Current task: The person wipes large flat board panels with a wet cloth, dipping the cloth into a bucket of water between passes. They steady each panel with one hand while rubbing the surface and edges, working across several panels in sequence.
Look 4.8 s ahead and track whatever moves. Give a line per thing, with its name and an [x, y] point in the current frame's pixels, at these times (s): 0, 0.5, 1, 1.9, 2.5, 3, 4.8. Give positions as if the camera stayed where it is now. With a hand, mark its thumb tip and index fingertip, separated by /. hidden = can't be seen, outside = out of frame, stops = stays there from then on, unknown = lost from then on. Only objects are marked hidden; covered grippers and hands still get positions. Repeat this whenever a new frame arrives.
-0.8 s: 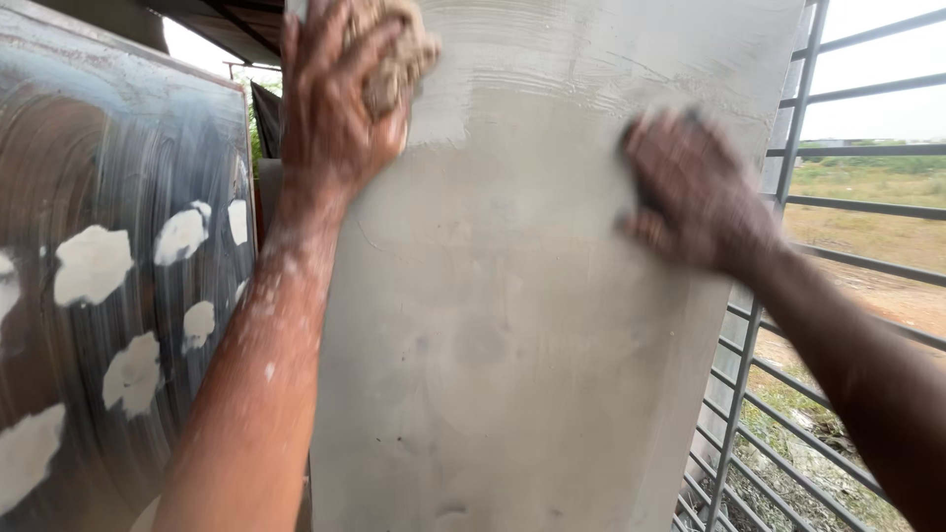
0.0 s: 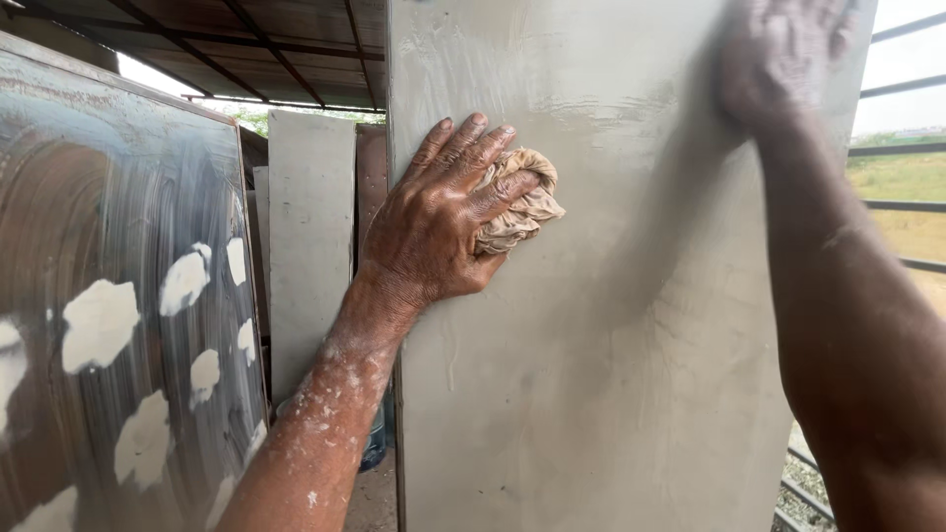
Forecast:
crumpled beige cloth: [514, 199] [525, 225] [533, 254] [531, 258] [522, 97] [502, 77] hidden
left hand: [505, 237]/[531, 179] [515, 257]/[536, 198] [536, 290]/[545, 230] [547, 284]/[549, 226] [517, 138]/[517, 61] [496, 119]/[498, 51] [557, 262]/[571, 192]
right hand: [725, 31]/[761, 3] [694, 14]/outside outside [559, 32]/[580, 33] [731, 21]/[740, 21] [780, 31]/[780, 35] [407, 6]/outside

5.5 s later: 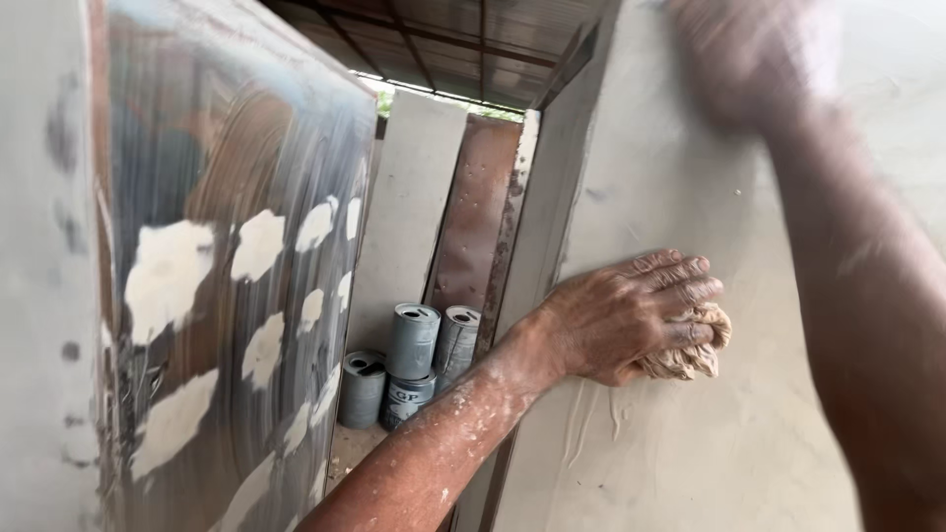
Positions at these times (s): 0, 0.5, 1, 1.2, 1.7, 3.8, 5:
crumpled beige cloth: [686, 341] [666, 336] [674, 329] [662, 331] [730, 392] outside [661, 236]
dark sandpaper piece: hidden [746, 118] hidden hidden hidden [837, 349] hidden
left hand: [661, 365]/[713, 331] [685, 412]/[688, 330] [682, 355]/[685, 307] [691, 368]/[693, 303] [730, 422]/[760, 379] outside [649, 311]/[676, 261]
right hand: [681, 36]/[698, 27] [747, 107]/[773, 60] [896, 125]/outside [933, 172]/outside [825, 150]/[890, 90] [747, 412]/[780, 344] unknown

